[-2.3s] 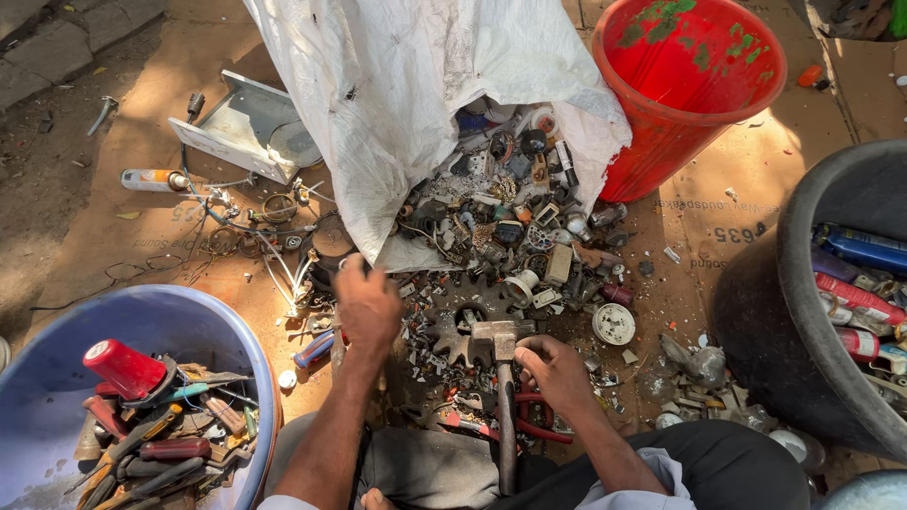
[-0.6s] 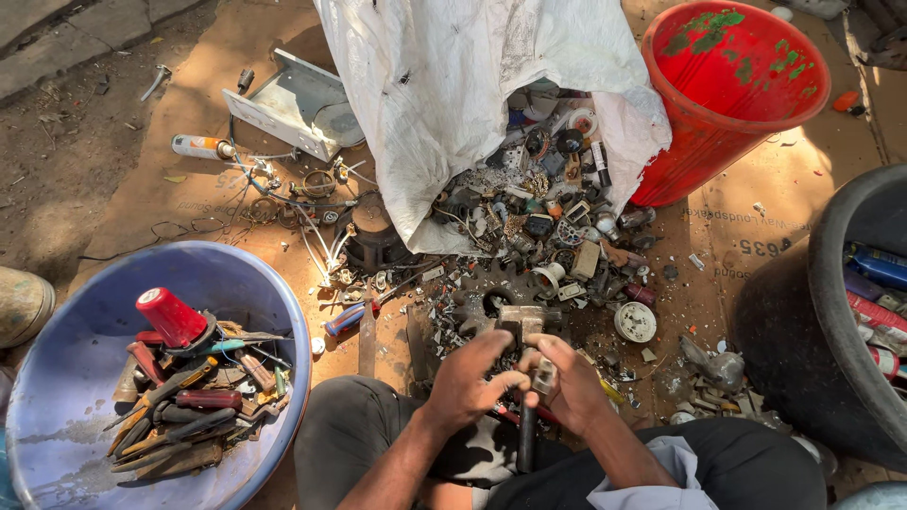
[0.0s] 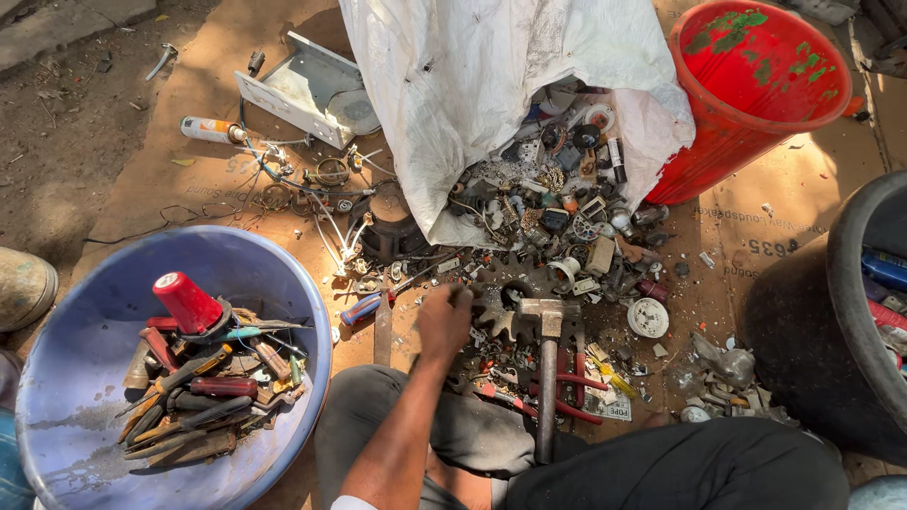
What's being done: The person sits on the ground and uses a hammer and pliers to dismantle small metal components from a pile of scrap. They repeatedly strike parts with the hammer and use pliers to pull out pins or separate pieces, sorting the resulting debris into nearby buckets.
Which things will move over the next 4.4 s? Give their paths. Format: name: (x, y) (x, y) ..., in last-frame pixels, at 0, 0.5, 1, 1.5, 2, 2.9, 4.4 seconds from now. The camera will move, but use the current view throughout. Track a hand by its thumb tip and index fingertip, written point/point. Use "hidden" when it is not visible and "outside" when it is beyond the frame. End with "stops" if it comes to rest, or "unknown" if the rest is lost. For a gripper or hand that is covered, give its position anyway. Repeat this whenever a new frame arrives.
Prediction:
steel hammer: (547, 360) (547, 359) (550, 364) (548, 366) (552, 359) (516, 325) (548, 369)
small round metal component: hidden (349, 255) (454, 305) (484, 313) (486, 308) hidden (479, 304)
left hand: (461, 286)/(456, 282) (356, 266)/(356, 260) (446, 307)/(454, 303) (475, 310)/(476, 303) (485, 320)/(477, 299) (410, 300)/(421, 296) (466, 303)/(477, 307)
right hand: (611, 467)/(605, 448) (546, 385)/(542, 371) (550, 364)/(547, 355) (544, 364)/(543, 355) (537, 361)/(543, 357) (524, 349)/(531, 316) (530, 368)/(533, 367)

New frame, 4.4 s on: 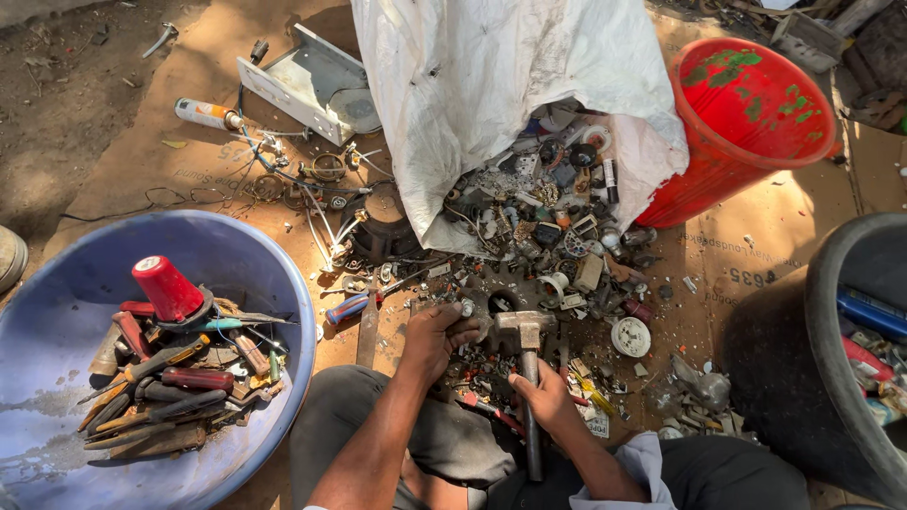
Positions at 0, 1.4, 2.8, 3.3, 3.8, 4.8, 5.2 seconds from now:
bright red-handled pliers: hidden (550, 384) (498, 390) (485, 425) (479, 410) (487, 411) (487, 415)
small round metal component: (466, 307) (477, 320) (473, 345) (447, 339) (463, 345) (481, 367) (483, 361)
left hand: (454, 305)/(463, 311) (467, 318)/(469, 314) (461, 310)/(497, 323) (421, 307)/(469, 311) (434, 304)/(490, 322) (449, 316)/(507, 345) (458, 320)/(507, 354)
right hand: (512, 375)/(513, 374) (554, 415)/(545, 395) (508, 432)/(503, 392) (487, 479)/(465, 439) (500, 469)/(472, 418) (504, 458)/(459, 427) (496, 453)/(465, 443)

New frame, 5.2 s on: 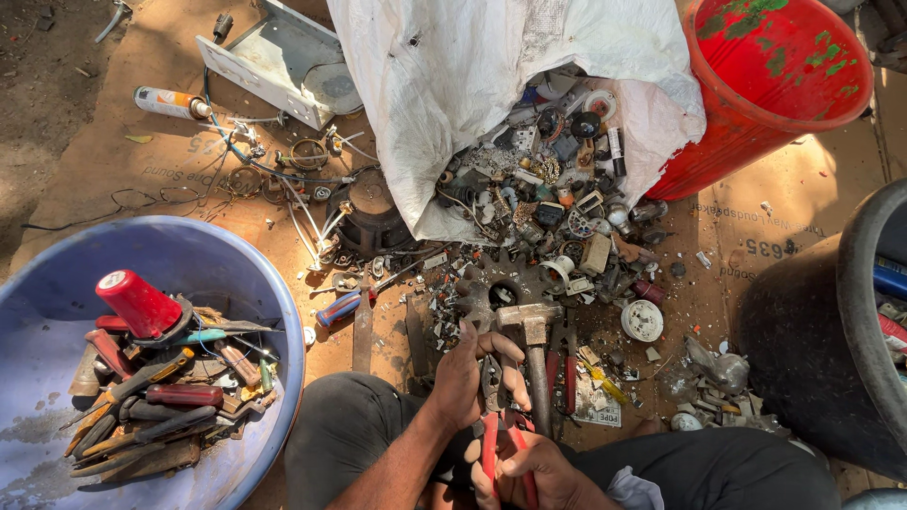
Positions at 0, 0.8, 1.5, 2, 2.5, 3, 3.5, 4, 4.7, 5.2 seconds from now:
bright red-handled pliers: (497, 421) (515, 407) (526, 394) (511, 400) (503, 399) (505, 405) (504, 408) (509, 409) (509, 399) (508, 407)
small round metal component: (490, 366) (481, 348) (474, 336) (479, 333) (472, 333) (479, 332) (478, 335) (477, 338) (476, 343) (441, 317)
left hand: (461, 323)/(516, 357) (503, 351)/(515, 348) (464, 322)/(472, 322) (467, 322)/(462, 332) (463, 316)/(463, 326) (479, 325)/(474, 333) (476, 324)/(469, 334) (487, 333)/(487, 342) (472, 325)/(484, 327) (435, 306)/(448, 301)
right hand: (510, 465)/(475, 452) (512, 433)/(513, 408) (527, 422)/(534, 401) (504, 437)/(503, 428) (506, 441)/(494, 414) (508, 440)/(505, 438) (508, 435)/(498, 434) (508, 450)/(505, 397) (514, 441)/(525, 369) (514, 442)/(517, 383)

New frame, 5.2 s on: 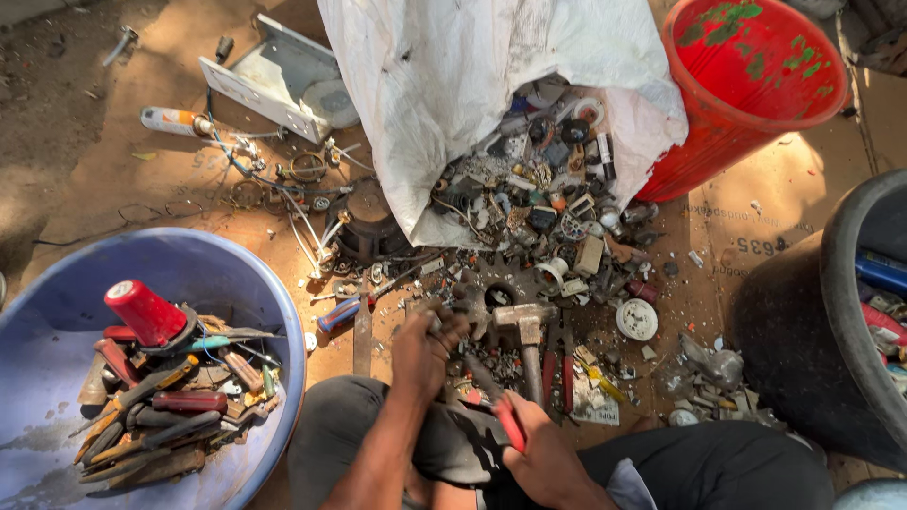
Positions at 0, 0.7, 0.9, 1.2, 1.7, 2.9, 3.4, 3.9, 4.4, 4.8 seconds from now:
steel hammer: (531, 368) (525, 373) (528, 374) (528, 372) (533, 371) (485, 344) (650, 364) (522, 345) (538, 376) (539, 370)
long cutters with dark red handles: (558, 368) (558, 368) (558, 368) (558, 368) (558, 368) (558, 368) (558, 368) (566, 362) (571, 358) (574, 356)
small round metal component: (435, 324) (461, 318) (464, 316) (464, 315) (467, 314) hidden (463, 315) (453, 314) (483, 326) (480, 331)
left hand: (429, 313)/(442, 308) (460, 312)/(464, 303) (463, 308)/(455, 303) (460, 307)/(454, 310) (447, 306)/(436, 307) (380, 313)/(392, 305) (393, 307)/(405, 304) (451, 316)/(451, 321) (477, 328)/(479, 329) (466, 328)/(470, 324)
right hand: (509, 444)/(510, 386) (515, 387)/(535, 360) (515, 386)/(537, 359) (517, 388)/(536, 362) (533, 360)/(510, 360) (492, 345)/(496, 309) (572, 380)/(556, 355) (516, 355)/(514, 357) (536, 368)/(555, 340) (546, 359)/(572, 350)

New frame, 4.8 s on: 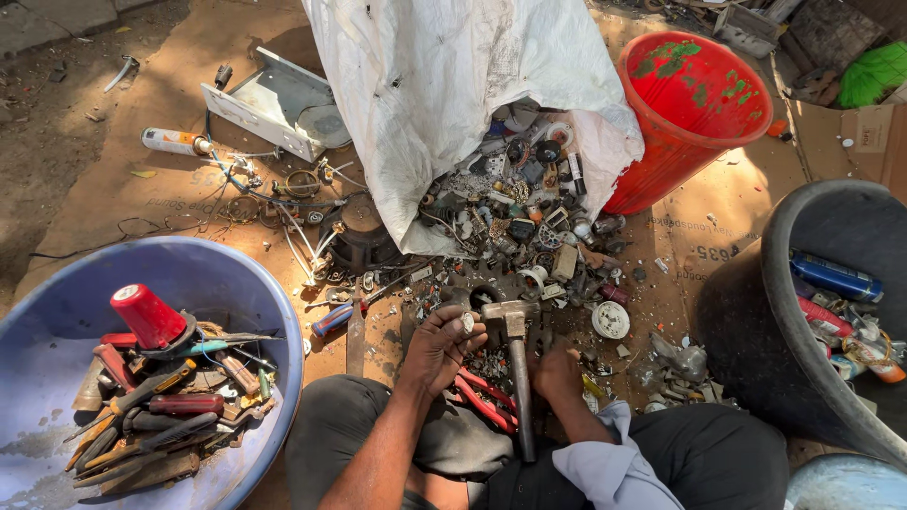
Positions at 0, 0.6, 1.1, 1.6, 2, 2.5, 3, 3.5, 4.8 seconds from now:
pliers with worn, taped red handles: hidden hidden hidden (462, 376) (463, 376) (492, 386) stops
long cutters with dark red handles: (554, 354) (545, 371) (543, 389) stops
small round metal component: (469, 322) (462, 318) (445, 302) (414, 294) (421, 300) (420, 301) (463, 304) (465, 301) (450, 290)
left hand: (456, 321)/(460, 317) (450, 308)/(456, 308) (430, 295)/(441, 296) (399, 284)/(409, 289) (401, 290)/(422, 288) (405, 287)/(427, 290) (451, 299)/(469, 305) (459, 298)/(477, 302) (432, 288)/(451, 290)
right hand: (528, 357)/(553, 349) (533, 395)/(538, 389) (533, 383)/(554, 389) (463, 401)/(459, 395) (468, 406)/(465, 396) (496, 407)/(495, 390) (488, 404)/(468, 378) (500, 404)/(480, 377) (482, 391)/(480, 404)

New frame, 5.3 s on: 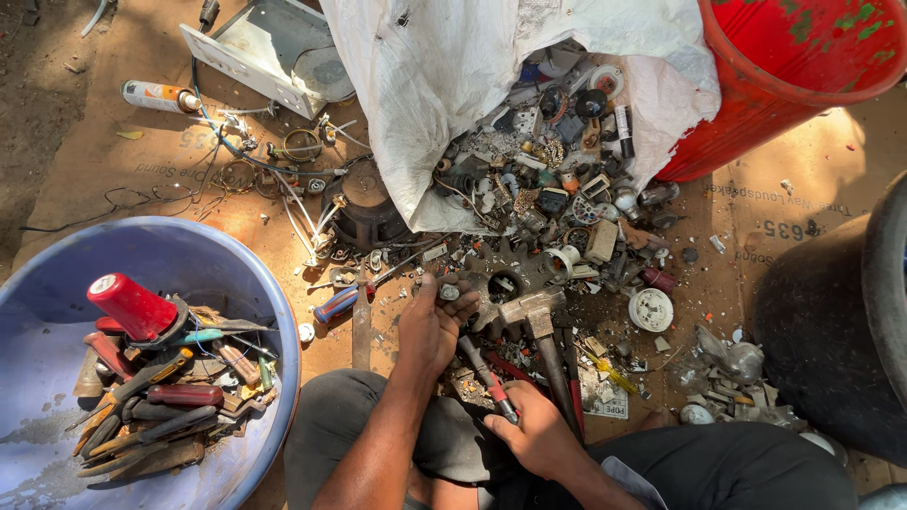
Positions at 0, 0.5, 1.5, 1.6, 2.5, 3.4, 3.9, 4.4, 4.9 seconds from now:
steel hammer: (550, 357) (550, 357) (544, 360) (539, 361) (503, 292) (524, 411) (546, 448) stops
pliers with worn, taped red handles: (495, 390) (487, 409) stops
small round metal component: (449, 292) (505, 350) (465, 307) (466, 306) (452, 271) (503, 330) (535, 368) (557, 402) (655, 370)
left hand: (427, 277)/(453, 279) (496, 338)/(508, 328) (456, 307)/(456, 300) (456, 305)/(457, 300) (396, 278)/(411, 278) (432, 286)/(430, 273) (525, 359)/(533, 353) (544, 393)/(537, 393) (493, 367)/(492, 354)
right hand: (489, 420)/(497, 398) (521, 372)/(522, 349) (529, 357)/(549, 341) (526, 354)/(535, 350) (501, 321)/(510, 290) (508, 417)/(517, 406) (545, 375)/(539, 361) (559, 401)/(560, 392) (671, 371)/(657, 357)

